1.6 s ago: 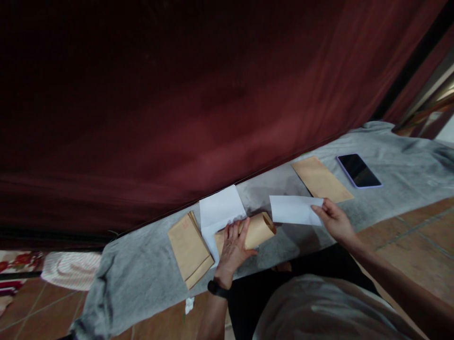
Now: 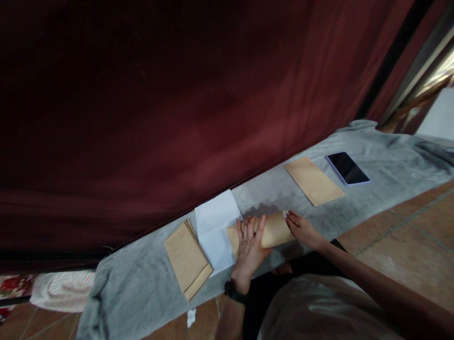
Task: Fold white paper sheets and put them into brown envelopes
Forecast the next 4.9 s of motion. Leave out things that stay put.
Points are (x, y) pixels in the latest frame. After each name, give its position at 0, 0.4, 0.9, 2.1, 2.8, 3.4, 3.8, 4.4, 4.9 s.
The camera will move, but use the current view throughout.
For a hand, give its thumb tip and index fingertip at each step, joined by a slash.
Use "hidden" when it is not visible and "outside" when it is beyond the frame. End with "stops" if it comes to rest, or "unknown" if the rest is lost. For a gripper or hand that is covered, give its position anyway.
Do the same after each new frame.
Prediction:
brown envelope: (260, 232) (263, 233) (264, 234) (273, 217) (275, 210) (277, 206) (277, 206) (274, 208) (276, 210)
left hand: (270, 247)/(263, 217) (271, 249)/(265, 218) (271, 249)/(265, 219) (273, 238)/(262, 216) (287, 229)/(281, 225) (283, 226)/(277, 222) (280, 227)/(276, 220) (271, 221)/(269, 212) (278, 193)/(277, 183)
right hand: (284, 218)/(280, 225) (286, 221)/(285, 229) (289, 222)/(292, 230) (296, 216)/(293, 218) (295, 220)/(294, 219) (295, 220)/(296, 220) (295, 222)/(296, 220) (297, 232)/(286, 224) (295, 230)/(285, 222)

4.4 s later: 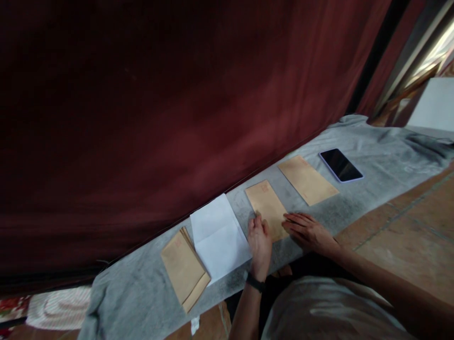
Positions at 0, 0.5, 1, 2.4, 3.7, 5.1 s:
left hand: (267, 224)/(264, 216) (273, 195)/(272, 184) (283, 215)/(283, 201) (301, 262)/(290, 235) (297, 261)/(290, 235) (297, 260)/(290, 236)
right hand: (293, 234)/(282, 227) (292, 232)/(281, 225) (293, 235)/(283, 226) (267, 206)/(258, 197) (268, 199)/(261, 186) (277, 232)/(263, 220)

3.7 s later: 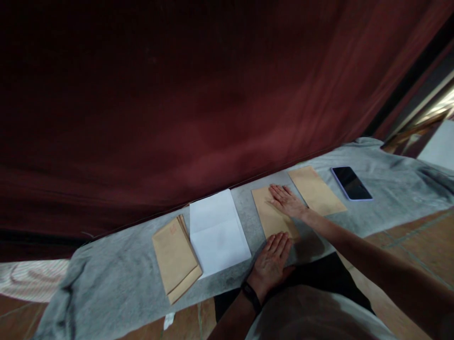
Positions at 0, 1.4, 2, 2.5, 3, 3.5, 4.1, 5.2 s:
left hand: (296, 269)/(292, 241) (296, 268)/(291, 243) (287, 255)/(284, 240) (289, 223)/(289, 214) (287, 207)/(281, 195) (287, 228)/(286, 214) (286, 252)/(287, 239) (279, 241)/(284, 236)
right hand: (273, 203)/(269, 188) (278, 237)/(267, 222) (303, 245)/(291, 234) (304, 245)/(292, 236) (303, 245)/(291, 236) (303, 244)/(293, 236) (304, 244)/(293, 237) (297, 237)/(293, 235)

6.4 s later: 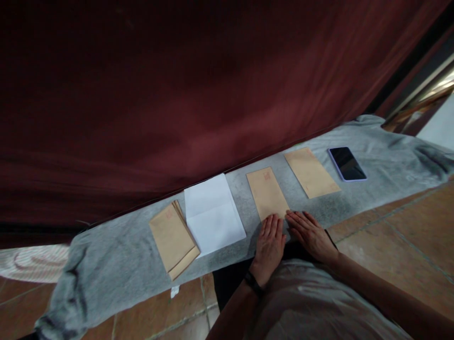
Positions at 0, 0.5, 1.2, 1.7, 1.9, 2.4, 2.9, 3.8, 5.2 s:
left hand: (283, 237)/(280, 220) (281, 238)/(276, 221) (267, 234)/(267, 223) (269, 220)/(263, 212) (278, 217)/(275, 211) (281, 217)/(275, 211) (264, 224)/(261, 211) (270, 186)/(269, 176) (288, 235)/(281, 211)
right hand: (293, 231)/(284, 217) (289, 234)/(280, 219) (290, 232)/(282, 217) (285, 226)/(281, 218) (285, 220)/(281, 214) (285, 214)/(284, 218) (287, 226)/(280, 221) (285, 231)/(276, 218) (289, 229)/(278, 218)

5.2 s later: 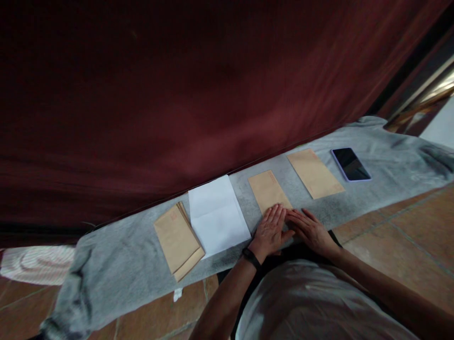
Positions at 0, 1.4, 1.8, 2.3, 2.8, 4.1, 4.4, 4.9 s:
left hand: (294, 235)/(286, 211) (294, 248)/(286, 221) (296, 249)/(287, 221) (295, 248)/(285, 223) (281, 246)/(275, 228) (281, 197)/(275, 184) (281, 221)/(277, 204) (288, 246)/(282, 224)
right hand: (294, 229)/(283, 219) (259, 193)/(254, 183) (265, 201)/(257, 190) (286, 226)/(275, 213) (301, 233)/(290, 221) (299, 231)/(288, 220) (297, 231)/(287, 221) (296, 235)/(286, 220)

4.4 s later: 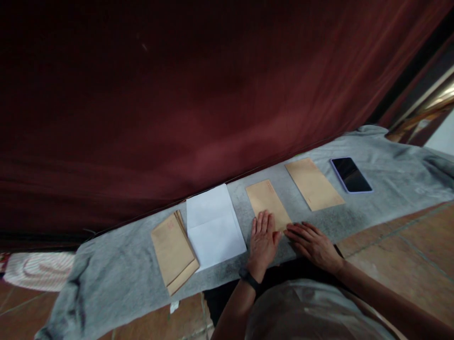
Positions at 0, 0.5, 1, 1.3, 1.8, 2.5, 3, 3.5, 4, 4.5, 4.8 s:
brown envelope: (268, 207) (268, 207) (269, 208) (269, 205) (249, 209) (266, 208) stops
left hand: (279, 233)/(274, 216) (286, 261)/(279, 238) (276, 254)/(275, 240) (274, 242)/(276, 235) (268, 222)/(266, 218) (283, 230)/(285, 230) (286, 255)/(280, 235) (285, 261)/(275, 236) (288, 231)/(282, 213) (277, 200)/(273, 188) (279, 204)/(274, 191)
right hand: (296, 245)/(284, 234) (293, 249)/(283, 234) (299, 242)/(291, 226) (295, 229)/(290, 224) (288, 226)/(279, 216) (291, 245)/(281, 228) (288, 248)/(279, 231) (292, 253)/(283, 234) stops

